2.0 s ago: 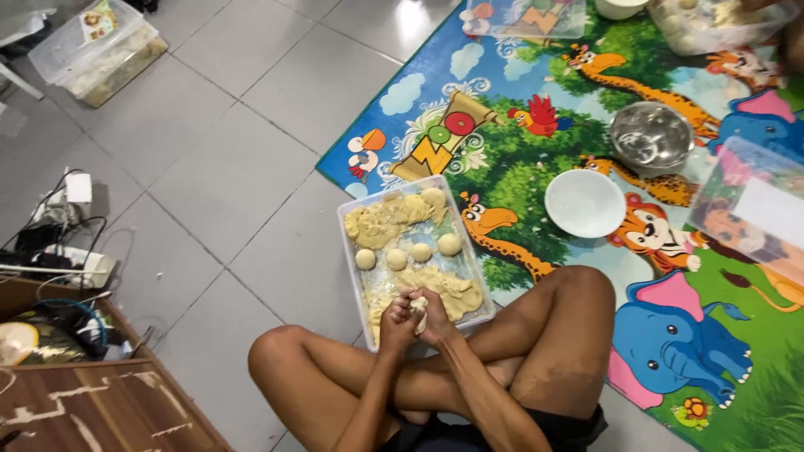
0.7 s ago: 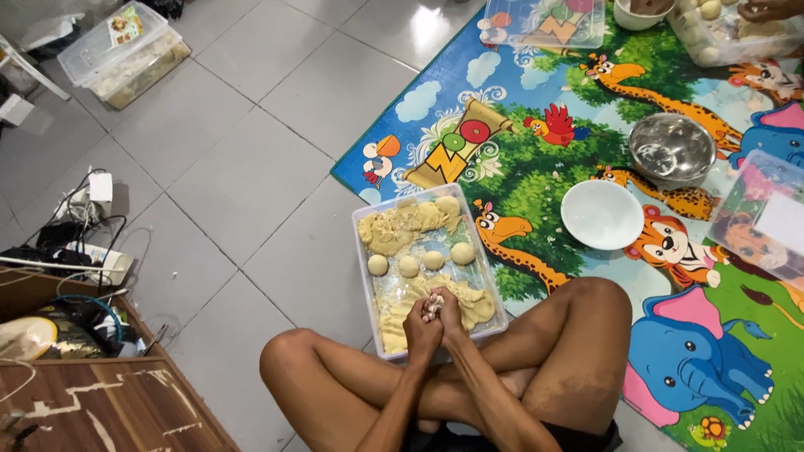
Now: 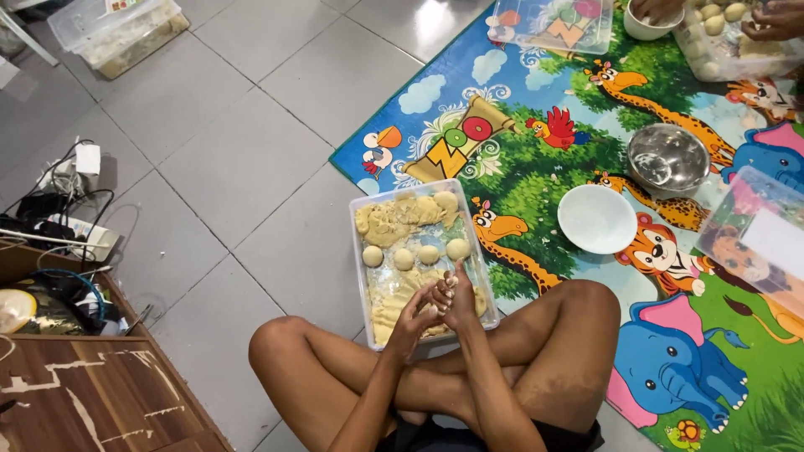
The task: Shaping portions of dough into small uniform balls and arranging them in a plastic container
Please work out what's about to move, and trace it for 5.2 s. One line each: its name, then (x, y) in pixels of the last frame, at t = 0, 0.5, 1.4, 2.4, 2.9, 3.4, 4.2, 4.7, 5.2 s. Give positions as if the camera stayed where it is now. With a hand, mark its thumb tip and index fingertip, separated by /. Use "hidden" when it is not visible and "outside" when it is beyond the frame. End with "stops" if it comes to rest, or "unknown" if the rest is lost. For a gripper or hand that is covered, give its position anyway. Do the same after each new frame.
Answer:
small piece of dough: (443, 295) (407, 297) (404, 300) (424, 293) (432, 289) (434, 298) (418, 290) (426, 287) (427, 289)
left hand: (436, 305)/(436, 283) (414, 290)/(413, 284) (401, 281)/(401, 299) (412, 284)/(429, 288) (444, 296)/(421, 275) (453, 305)/(431, 283) (421, 293)/(419, 287) (424, 294)/(423, 279) (419, 294)/(418, 296)
right hand: (466, 257)/(453, 283) (466, 260)/(460, 284) (425, 313)/(425, 279) (418, 315)/(426, 274) (427, 299)/(427, 274) (423, 306)/(431, 290) (416, 316)/(424, 281) (424, 304)/(433, 282) (430, 291)/(434, 280)

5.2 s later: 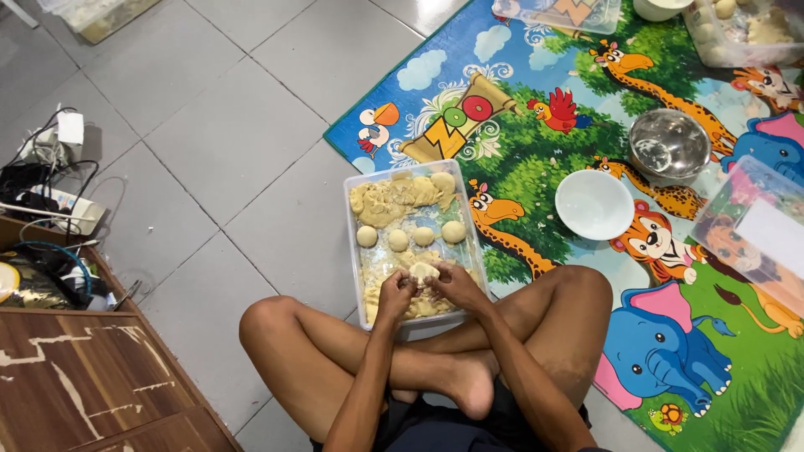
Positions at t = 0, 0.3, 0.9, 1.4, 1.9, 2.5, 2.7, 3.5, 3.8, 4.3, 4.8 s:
small piece of dough: (423, 272) (427, 277) (420, 273) (434, 269) (436, 284) (414, 277) (417, 274) (419, 272) (430, 277) (438, 275) (428, 279)
left hand: (414, 278)/(414, 279) (412, 282)/(414, 284) (410, 275)/(419, 277) (425, 275)/(438, 280) (429, 284)/(436, 272) (402, 267)/(414, 277) (412, 267)/(420, 276) (412, 275)/(419, 277) (421, 283)/(429, 264) (418, 276)/(431, 269) (417, 274)/(423, 279)
right hand: (427, 275)/(430, 263) (420, 282)/(433, 290) (423, 281)/(432, 295) (430, 269)/(443, 289) (431, 274)/(436, 289) (418, 286)/(431, 310) (422, 287)/(424, 298) (434, 277)/(432, 294) (423, 288)/(437, 304) (439, 276)/(440, 293) (429, 270)/(439, 304)

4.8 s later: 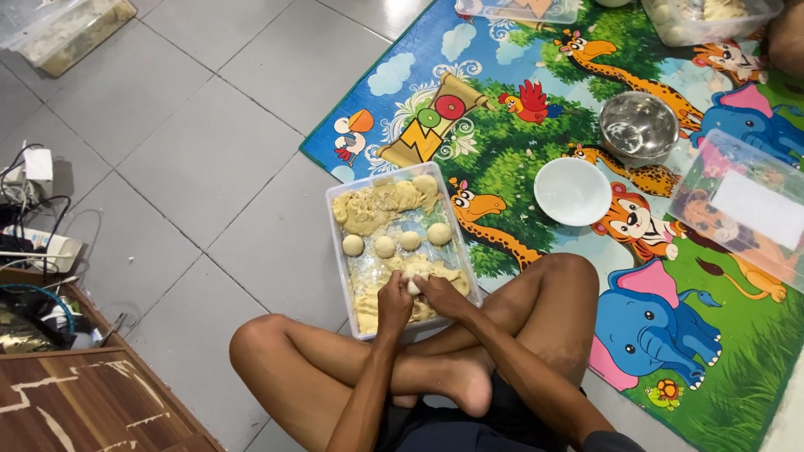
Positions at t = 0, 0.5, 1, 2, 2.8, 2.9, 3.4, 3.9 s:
left hand: (403, 277)/(410, 282) (399, 275)/(409, 278) (395, 286)/(397, 274) (415, 329)/(395, 344) (435, 337)/(430, 337) (423, 343)/(414, 346) (428, 335)/(415, 335) (420, 330)/(421, 334)
right hand: (414, 273)/(427, 305) (403, 288)/(416, 300) (405, 288)/(424, 300) (400, 294)/(416, 298) (398, 298)/(413, 304) (398, 298)/(414, 304) (398, 298)/(413, 301) (398, 294)/(413, 297)

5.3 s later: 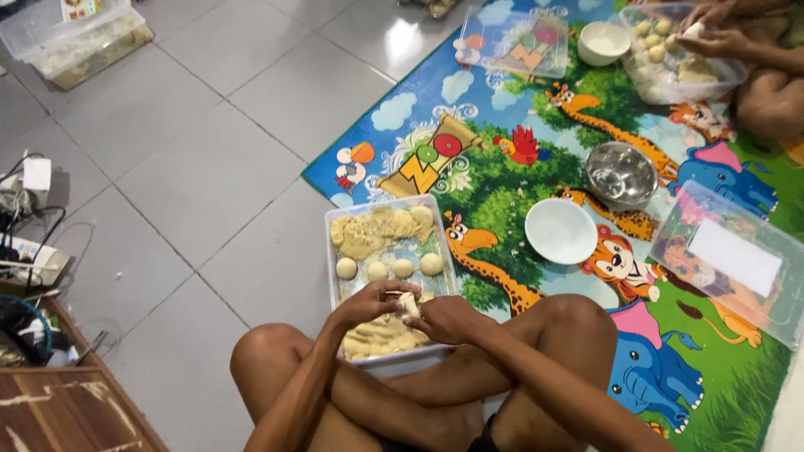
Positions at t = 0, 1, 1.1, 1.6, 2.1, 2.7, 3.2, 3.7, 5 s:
small piece of dough: (410, 305) (402, 296) (404, 300) (411, 300) (409, 303) (415, 310) (424, 301) (426, 294) (392, 301)
left hand: (403, 305)/(416, 287) (396, 292)/(398, 289) (399, 293)/(403, 288) (415, 319)/(412, 282) (415, 314)/(407, 316) (420, 323)/(416, 282) (404, 320)/(390, 268) (361, 277)/(341, 262) (382, 307)/(383, 304)
right hand: (407, 317)/(437, 327) (400, 295)/(402, 310) (405, 296)/(406, 316) (409, 282)/(409, 308) (413, 287)/(414, 318) (399, 313)/(401, 320) (411, 307)/(406, 300) (418, 277)/(427, 297) (397, 300)/(398, 302)

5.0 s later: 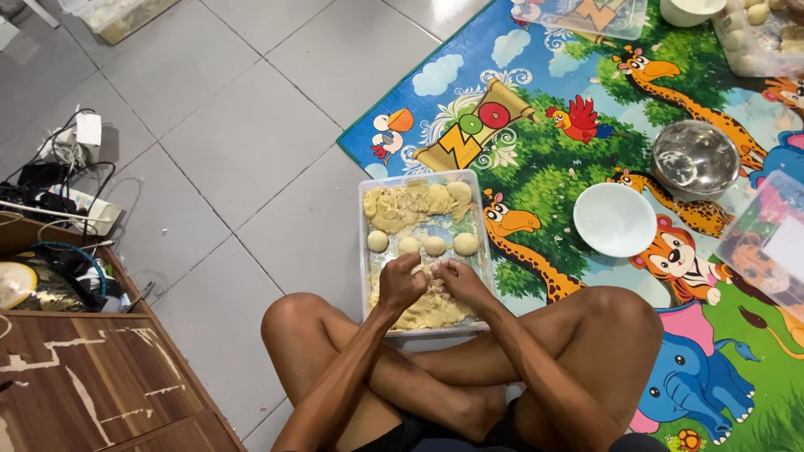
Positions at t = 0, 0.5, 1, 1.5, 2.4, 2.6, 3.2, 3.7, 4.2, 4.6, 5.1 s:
small piece of dough: (427, 270) (421, 270) (434, 284) (438, 285) (428, 280) (435, 283) (431, 274) (412, 279) (432, 282) (431, 277) (429, 266)
left hand: (417, 275)/(418, 272) (431, 273)/(430, 269) (447, 279)/(448, 285) (433, 266)/(426, 295) (420, 254)/(442, 264) (453, 288)/(451, 266) (445, 278)/(447, 271) (411, 252)/(408, 268) (439, 266)/(448, 268) (425, 254)/(444, 256) (439, 264)/(446, 262)
right hand: (432, 268)/(433, 270) (420, 294)/(425, 263) (431, 279)/(437, 293) (445, 277)/(440, 288) (431, 270)/(422, 298) (433, 273)/(430, 302) (435, 269)/(432, 296) (423, 277)/(421, 291) (416, 297)/(413, 279) (423, 275)/(419, 290) (447, 255)/(426, 288)

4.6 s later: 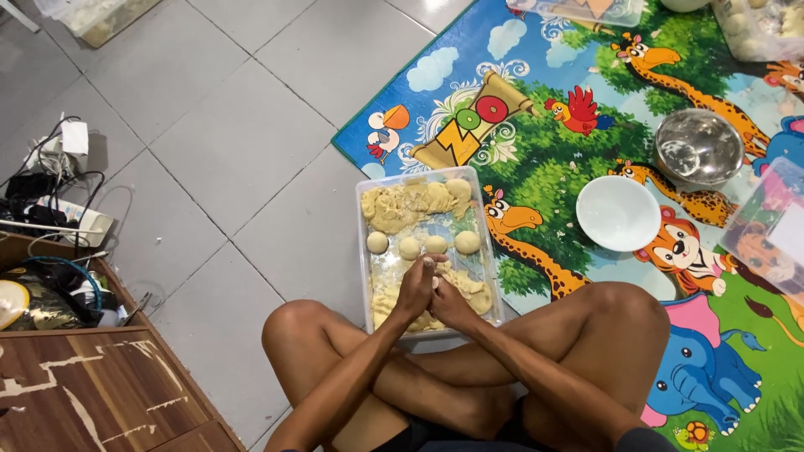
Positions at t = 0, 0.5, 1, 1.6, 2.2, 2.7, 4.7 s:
small piece of dough: (435, 281) (433, 270) (441, 286) (428, 277) (385, 267) (389, 289) outside
clear plastic container of dough: (427, 251) (427, 251) (427, 251) (427, 251) (429, 266) (432, 267) (439, 302)
left hand: (428, 259)/(447, 259) (443, 268)/(449, 266) (462, 300)/(461, 261) (441, 265)/(442, 275) (374, 241)/(383, 249) (381, 265)/(385, 268) (433, 427)/(437, 446)
right hand: (426, 279)/(423, 294) (450, 258)/(430, 292) (439, 267)/(438, 294) (451, 265)/(418, 293) (423, 344)/(427, 328) (430, 340)/(430, 331) (459, 401)/(461, 407)

